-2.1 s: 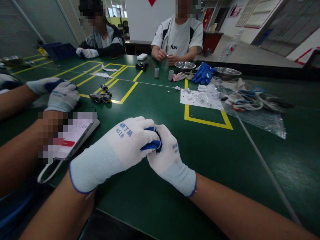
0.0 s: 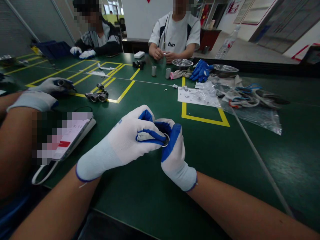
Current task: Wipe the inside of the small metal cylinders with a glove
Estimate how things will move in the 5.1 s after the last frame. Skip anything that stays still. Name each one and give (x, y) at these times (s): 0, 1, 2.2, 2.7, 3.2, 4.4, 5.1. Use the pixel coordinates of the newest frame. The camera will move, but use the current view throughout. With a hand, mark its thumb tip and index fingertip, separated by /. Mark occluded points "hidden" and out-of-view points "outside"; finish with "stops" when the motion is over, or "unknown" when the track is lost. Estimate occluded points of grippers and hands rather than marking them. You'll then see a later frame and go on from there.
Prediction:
small metal cylinder with shaft: (165, 139) hidden (134, 108) (132, 113) (130, 112) (132, 93) (132, 74)
left hand: (163, 143)/(162, 141) (162, 145)/(160, 149) (133, 115)/(134, 105) (128, 117)/(131, 109) (129, 115)/(129, 108) (139, 103)/(133, 97) (141, 80)/(132, 78)

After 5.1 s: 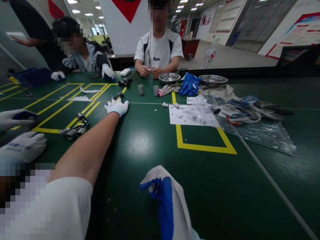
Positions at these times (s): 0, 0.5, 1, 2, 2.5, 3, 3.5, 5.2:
small metal cylinder with shaft: (119, 96) (104, 91) hidden hidden hidden hidden hidden hidden
left hand: (128, 101)/(119, 99) (112, 99)/(105, 95) (120, 106)/(116, 103) (130, 167)/(120, 147) (108, 174)/(115, 158) (116, 162)/(132, 171) (106, 157)/(128, 171) (95, 133)/(83, 125)
right hand: (156, 198)/(153, 192) (148, 197)/(144, 193) (150, 215)/(148, 188) (167, 167)/(150, 168) (170, 172)/(150, 172) (171, 172)/(150, 173) (170, 171)/(150, 173) (170, 175)/(147, 176)

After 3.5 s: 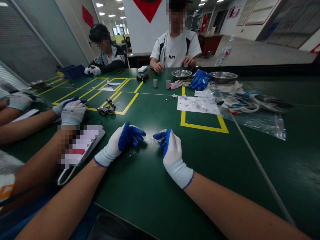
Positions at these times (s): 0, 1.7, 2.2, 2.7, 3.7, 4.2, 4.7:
small metal cylinder with shaft: hidden hidden hidden (129, 111) (155, 134) (155, 133) (152, 130)
left hand: (131, 119)/(143, 134) (119, 112)/(111, 107) unknown
right hand: (171, 127)/(158, 135) (170, 127)/(156, 136) (169, 126)/(156, 135) (161, 129)/(157, 127) (154, 125)/(152, 129) stops

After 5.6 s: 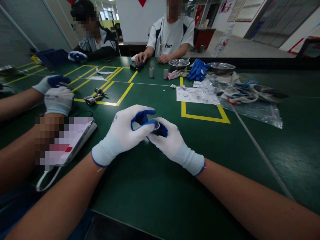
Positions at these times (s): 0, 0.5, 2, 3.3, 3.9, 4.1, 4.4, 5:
left hand: (152, 120)/(152, 113) (133, 144)/(132, 137) (156, 132)/(150, 134) (156, 132)/(150, 133) (151, 123)/(149, 119) (134, 120)/(133, 119) (133, 140)/(127, 134) (131, 143)/(128, 138)
right hand: (146, 133)/(146, 128) (156, 131)/(154, 128) (150, 137)/(150, 133) (151, 136)/(150, 131) stops

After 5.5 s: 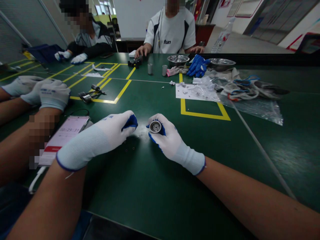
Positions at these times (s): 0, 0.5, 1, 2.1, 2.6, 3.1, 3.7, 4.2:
small metal cylinder with shaft: (155, 127) (156, 127) (155, 130) (154, 135) (154, 135) (155, 132) (156, 129) (156, 128)
left hand: (136, 128)/(133, 128) (150, 128)/(149, 124) (153, 131)/(150, 131) (152, 135)/(149, 140) (155, 137)/(148, 130) (131, 126)/(123, 129) (135, 149)/(135, 144) (143, 128)/(142, 128)
right hand: (151, 133)/(149, 127) (149, 134)/(149, 130) (146, 136)/(150, 135) (147, 139)/(148, 137) (147, 139)/(148, 137) (151, 138)/(149, 133) (151, 136)/(149, 132) (151, 134)/(149, 130)

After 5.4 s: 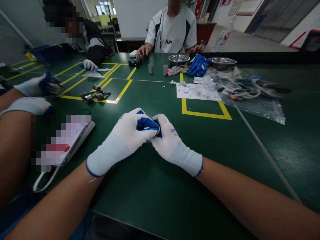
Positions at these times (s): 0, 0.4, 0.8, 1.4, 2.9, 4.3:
small metal cylinder with shaft: (157, 129) (156, 129) (162, 123) (138, 112) (132, 98) hidden
left hand: (156, 131)/(152, 134) (156, 130)/(152, 130) (160, 129)/(159, 114) (138, 118)/(138, 106) (142, 109)/(133, 102) (117, 101)/(104, 95)
right hand: (151, 134)/(151, 127) (151, 134)/(150, 127) (152, 129)/(156, 111) (160, 122)/(166, 102) (170, 114)/(171, 108) (169, 113)/(166, 111)

